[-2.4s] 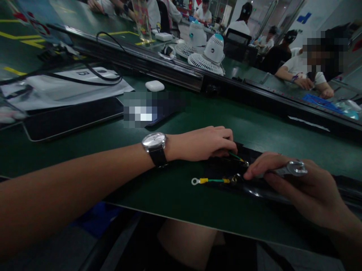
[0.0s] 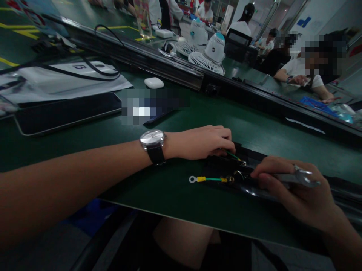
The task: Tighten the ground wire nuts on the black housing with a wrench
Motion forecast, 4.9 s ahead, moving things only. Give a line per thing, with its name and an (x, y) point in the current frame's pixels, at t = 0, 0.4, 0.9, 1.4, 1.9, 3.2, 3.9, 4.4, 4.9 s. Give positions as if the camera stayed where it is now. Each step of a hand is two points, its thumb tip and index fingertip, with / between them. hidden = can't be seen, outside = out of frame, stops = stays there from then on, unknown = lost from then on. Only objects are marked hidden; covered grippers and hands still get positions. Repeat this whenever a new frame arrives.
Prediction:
silver open-end wrench: (277, 177) (277, 179) (269, 183) (270, 178) (267, 183) (283, 183) (271, 184) (279, 184) (270, 187)
right hand: (259, 180)/(254, 181) (255, 186)/(257, 184) (249, 189)/(251, 186) (261, 184)/(251, 185) (264, 190)/(249, 191) (270, 187)/(262, 187) (260, 189)/(256, 186) (266, 188)/(264, 187) (258, 190)/(257, 188)

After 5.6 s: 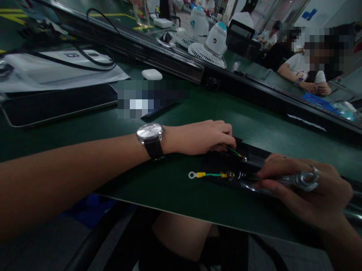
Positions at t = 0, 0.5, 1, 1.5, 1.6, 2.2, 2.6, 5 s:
silver open-end wrench: (276, 178) (281, 181) (278, 178) (285, 175) (287, 178) (277, 180) (286, 173) hidden
left hand: (225, 149)/(234, 152) (224, 149)/(233, 152) (224, 149)/(233, 152) (224, 149)/(232, 152) (224, 149)/(233, 152) (224, 148)/(233, 153) (224, 149)/(233, 152) (223, 180)/(233, 179)
right hand: (260, 186)/(261, 181) (272, 186)/(265, 190) (265, 184)/(264, 182) (274, 180)/(269, 183) (276, 180)/(271, 184) (261, 187)/(261, 182) (277, 176)/(272, 182) unknown

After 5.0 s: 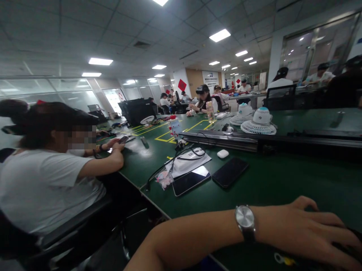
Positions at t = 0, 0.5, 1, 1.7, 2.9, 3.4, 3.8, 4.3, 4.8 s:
left hand: (338, 267)/outside outside/(346, 270) outside/(338, 266) (329, 253)/(335, 254) (325, 261)/(348, 218) (330, 264)/(351, 214) outside (333, 262)/(350, 208) outside/(360, 216)

